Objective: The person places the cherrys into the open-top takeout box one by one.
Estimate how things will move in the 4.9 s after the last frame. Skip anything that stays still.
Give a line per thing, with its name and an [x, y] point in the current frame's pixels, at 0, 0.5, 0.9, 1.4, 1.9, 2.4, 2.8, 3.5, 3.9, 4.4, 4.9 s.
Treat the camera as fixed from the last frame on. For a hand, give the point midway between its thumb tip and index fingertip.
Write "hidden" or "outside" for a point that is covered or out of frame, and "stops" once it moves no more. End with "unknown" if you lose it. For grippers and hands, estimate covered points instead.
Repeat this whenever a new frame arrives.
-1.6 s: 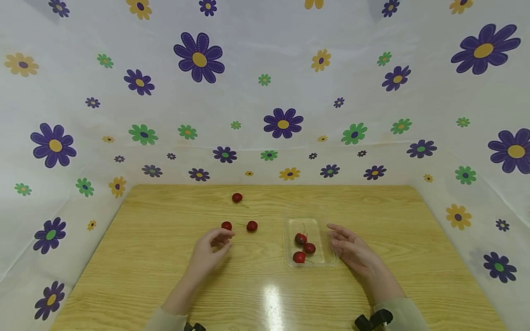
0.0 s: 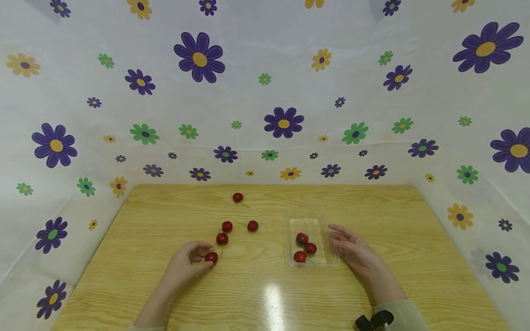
red cherry with stem: [211, 258] [212, 257] [212, 255] [211, 253] [212, 251] [218, 250] [227, 249] [252, 247] [263, 244] [281, 240] [301, 241]
left hand: [216, 252] [216, 254] [216, 253] [215, 251] [216, 248] [222, 247] [231, 247] [255, 245] [266, 241] [283, 238] [303, 238]

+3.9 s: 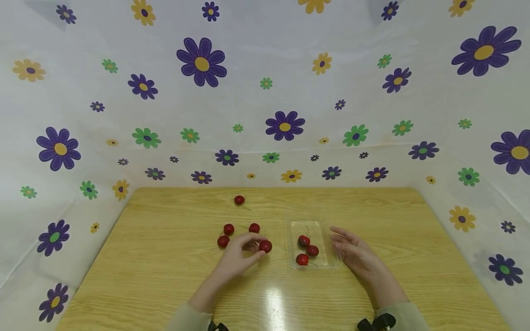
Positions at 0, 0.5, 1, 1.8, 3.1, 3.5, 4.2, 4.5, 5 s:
red cherry with stem: [265, 246] [283, 242] [303, 243] [318, 248] [324, 260] stops
left hand: [268, 244] [284, 240] [305, 241] [319, 247] [318, 252] [318, 251] [305, 241] [294, 237] [276, 231]

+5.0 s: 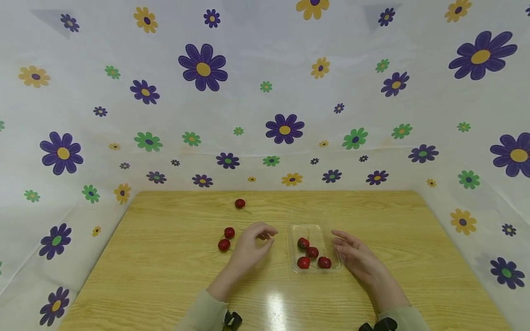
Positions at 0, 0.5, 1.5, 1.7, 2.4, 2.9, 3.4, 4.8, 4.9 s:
left hand: [276, 235] [264, 233] [242, 231] [238, 230] [227, 232] [226, 237] [226, 241] stops

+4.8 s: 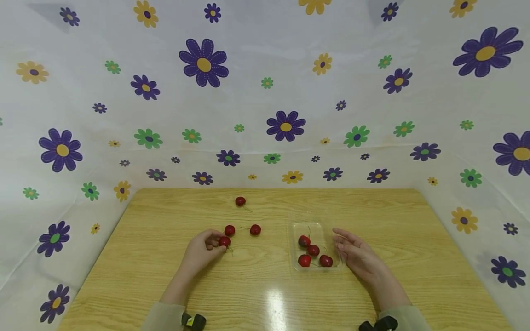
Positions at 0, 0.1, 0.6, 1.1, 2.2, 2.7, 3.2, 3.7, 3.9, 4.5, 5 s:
red cherry with stem: [224, 242] [225, 242] [229, 241] [234, 240] [259, 240] [272, 241] [283, 242] [292, 243] [297, 243] [316, 244] [319, 247]
left hand: [228, 240] [228, 240] [232, 239] [237, 237] [262, 236] [275, 237] [284, 239] [295, 239] [299, 240] [316, 240] [320, 243]

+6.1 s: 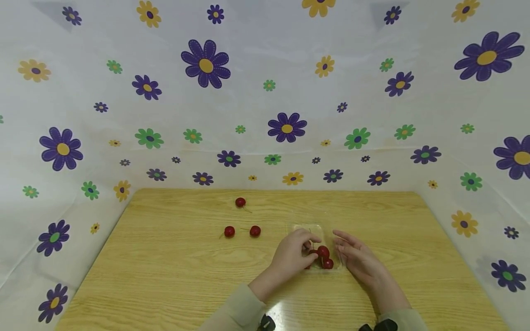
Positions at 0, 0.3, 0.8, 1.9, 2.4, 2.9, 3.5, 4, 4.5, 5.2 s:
red cherry with stem: [323, 252] [316, 233] stops
left hand: [318, 246] [318, 245] [318, 245] [305, 237] [289, 231] [278, 228] [265, 224] [254, 221] [245, 219] [235, 221]

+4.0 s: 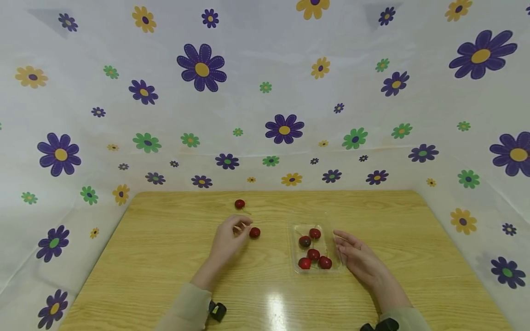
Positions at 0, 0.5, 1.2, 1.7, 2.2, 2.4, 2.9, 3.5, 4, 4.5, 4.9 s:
left hand: [253, 223] [244, 221] [235, 223] [234, 227] [234, 229] [234, 230] [234, 231] [234, 230] [233, 227] [237, 226] [242, 226]

